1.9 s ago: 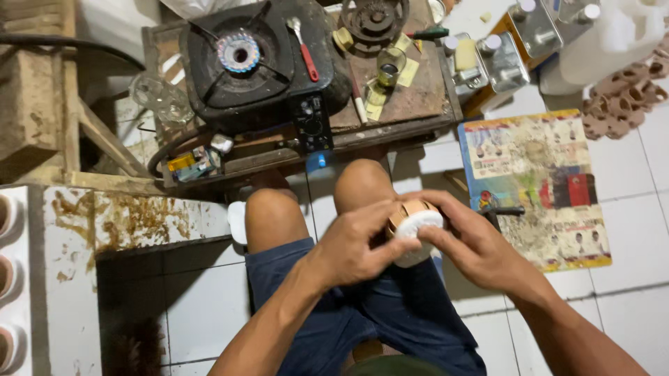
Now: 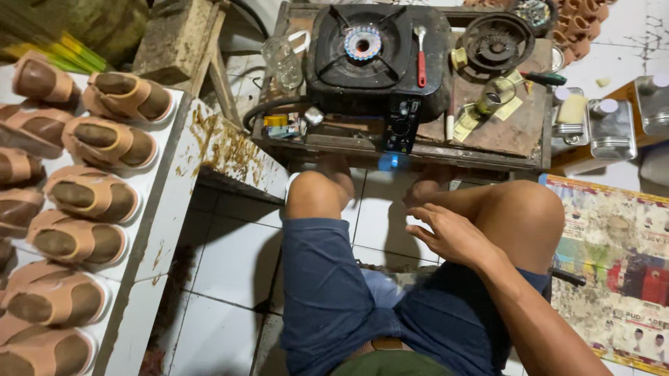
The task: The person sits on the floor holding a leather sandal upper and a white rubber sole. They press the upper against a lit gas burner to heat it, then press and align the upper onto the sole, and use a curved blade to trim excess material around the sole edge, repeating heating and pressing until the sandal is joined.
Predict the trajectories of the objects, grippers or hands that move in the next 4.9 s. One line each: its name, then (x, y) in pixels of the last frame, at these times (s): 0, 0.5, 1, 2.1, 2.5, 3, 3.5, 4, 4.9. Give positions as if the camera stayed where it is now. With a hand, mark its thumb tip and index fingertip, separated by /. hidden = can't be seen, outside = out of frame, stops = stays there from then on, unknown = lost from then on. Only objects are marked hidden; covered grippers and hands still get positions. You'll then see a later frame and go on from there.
white rubber sole: hidden hidden (302, 191) (298, 186) (298, 188) (362, 234) (394, 216) (394, 216) (330, 159)
tan sandal upper on last: (44, 80) (44, 80) (44, 80) (44, 80) (44, 80) (44, 80) (26, 77) outside (463, 178)
right hand: (410, 229)/(410, 212) (443, 218)/(442, 192) unknown

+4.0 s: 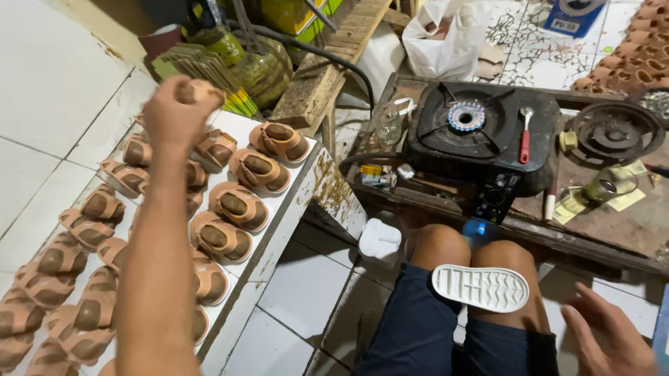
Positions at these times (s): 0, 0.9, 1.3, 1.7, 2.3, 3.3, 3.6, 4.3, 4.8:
white rubber sole: (480, 288) (421, 216) (469, 90) (446, 77) (466, 103) (410, 103) (408, 96) (441, 113) (469, 244)
tan sandal upper on last: (197, 96) (567, 264) (548, 235) (541, 233) (561, 245) (478, 113) (454, 80) (595, 259) (525, 292)
left hand: (224, 94)/(198, 75) (438, 220)/(445, 214) (489, 91)/(475, 58) (481, 65)/(447, 47) (486, 109)/(470, 75) (417, 104)/(413, 97) (415, 99)/(403, 80) (455, 99)/(428, 85) (440, 211)/(471, 196)
right hand: (564, 311)/(578, 285) (636, 252)/(575, 232) (597, 215)/(557, 205) (591, 211)/(558, 198) (604, 220)/(562, 209) (448, 98)/(467, 94) (434, 73)/(454, 69) (636, 237)/(586, 218) (526, 298)/(559, 258)

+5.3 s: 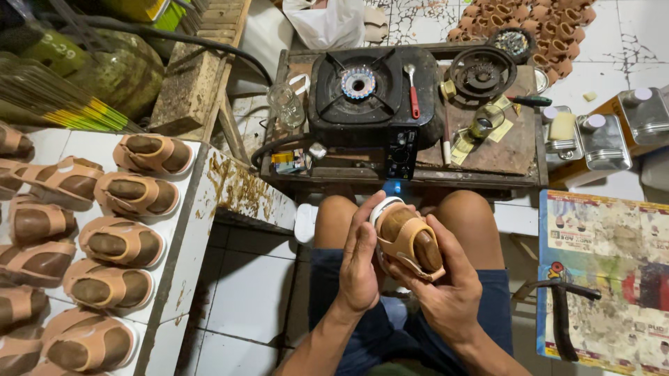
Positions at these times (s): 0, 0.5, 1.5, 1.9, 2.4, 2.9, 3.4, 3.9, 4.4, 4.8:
white rubber sole: (383, 210) (382, 217) (382, 253) (381, 258) (380, 270) (412, 300) (438, 346) (415, 327) (410, 336) (410, 327)
tan sandal upper on last: (409, 240) (407, 245) (400, 291) (402, 293) (403, 298) (421, 342) outside outside outside (413, 371)
left hand: (367, 224)/(384, 195) (365, 230)/(385, 205) (355, 273)/(380, 244) (355, 275)/(381, 248) (360, 288)/(381, 257) (381, 295)/(410, 288) (413, 369)/(439, 322) (392, 337)/(414, 342) (385, 349)/(407, 355) (399, 356)/(404, 329)
right hand: (393, 269)/(431, 218) (391, 273)/(425, 228) (381, 314)/(421, 270) (381, 317)/(421, 270) (385, 326)/(420, 275) (430, 351)/(426, 318) (479, 373)/(475, 322) (427, 373)/(438, 333) outside/(433, 339) outside/(418, 322)

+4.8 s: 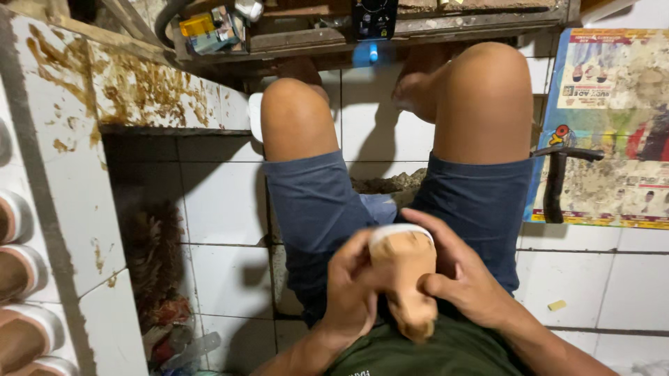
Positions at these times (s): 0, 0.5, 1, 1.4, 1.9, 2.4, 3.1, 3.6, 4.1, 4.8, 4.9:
white rubber sole: (399, 230) (388, 148) (383, 103) (388, 141) (392, 181) (398, 182) (439, 206) (417, 185) stops
tan sandal upper on last: (407, 278) (350, 122) (386, 77) (391, 118) (371, 212) (383, 222) (435, 263) (393, 196) (391, 191) stops
dark cobbler's hammer: (556, 172) (556, 172) (556, 172) (556, 172) (556, 172) (556, 172) (566, 165) (547, 162) (495, 169) (512, 208) (512, 215)
left hand: (389, 269)/(392, 232) (400, 165)/(377, 94) (414, 111)/(399, 59) (407, 148)/(402, 104) (343, 184)/(364, 144) (374, 216)/(382, 165) (472, 269)/(431, 220) (379, 174)/(391, 133) (379, 173)/(396, 141) (369, 171)/(395, 139) (369, 171)/(394, 137)
right hand: (424, 288)/(408, 219) (399, 214)/(427, 150) (420, 109)/(420, 73) (431, 141)/(403, 155) (408, 234)/(409, 168) (416, 208)/(401, 172) (539, 151)/(571, 113) (539, 130)/(530, 107) (443, 173)/(423, 161) (461, 212)/(436, 202) (460, 221)/(437, 207)

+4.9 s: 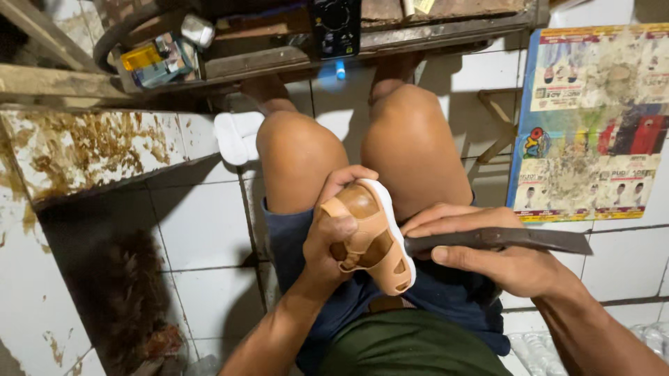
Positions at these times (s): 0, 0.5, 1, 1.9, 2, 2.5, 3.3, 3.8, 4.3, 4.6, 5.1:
white rubber sole: (395, 230) (395, 223) (410, 215) (424, 244) (419, 240) (415, 231) (413, 215) (402, 198) (409, 212) (410, 215) (406, 202)
tan sandal upper on last: (368, 237) (367, 233) (396, 251) (389, 259) (385, 256) (385, 249) (381, 231) (372, 224) (377, 235) (377, 238) (382, 238)
dark cobbler's hammer: (493, 240) (503, 268) (578, 258) (509, 186) (507, 193) (508, 252) (506, 289) (495, 256) (499, 233) (499, 219) (508, 198)
left hand: (344, 221)/(367, 174) (333, 210)/(358, 168) (317, 226)/(366, 206) (407, 253)/(403, 217) (400, 243)/(398, 212) (382, 216)/(395, 211) (368, 205)/(384, 198) (375, 210)/(389, 202) (370, 209)/(380, 194) (375, 215)/(387, 200) (393, 232)/(391, 207)
right hand: (442, 259)/(418, 242) (459, 280)/(427, 261) (518, 257)/(478, 225) (460, 225)/(424, 216) (456, 224)/(424, 212) (460, 268)/(436, 245) (450, 273)/(439, 246) (439, 261)/(422, 238) (454, 238)/(432, 220) (459, 232)/(429, 213) (466, 225)/(433, 210)

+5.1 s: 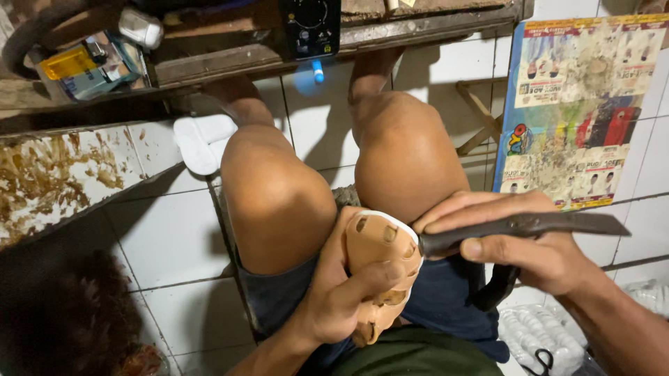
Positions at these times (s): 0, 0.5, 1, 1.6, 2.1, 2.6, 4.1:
white rubber sole: (406, 228) (415, 237) (404, 228) (403, 240) (401, 238) (351, 198) outside
tan sandal upper on last: (382, 269) (385, 277) (386, 271) (403, 268) (397, 268) (309, 234) outside
dark cobbler's hammer: (520, 227) (526, 212) (524, 227) (544, 232) (549, 221) (512, 292) outside
left hand: (394, 265)/(387, 232) (397, 264)/(394, 234) (407, 275)/(394, 240) (425, 287)/(404, 254) (405, 284)/(385, 244) (308, 252)/(214, 166) unknown
right hand: (473, 252)/(434, 234) (477, 256)/(440, 239) (473, 258)/(437, 239) (473, 263)/(444, 249) (487, 261)/(448, 244) (499, 303)/(438, 240) outside

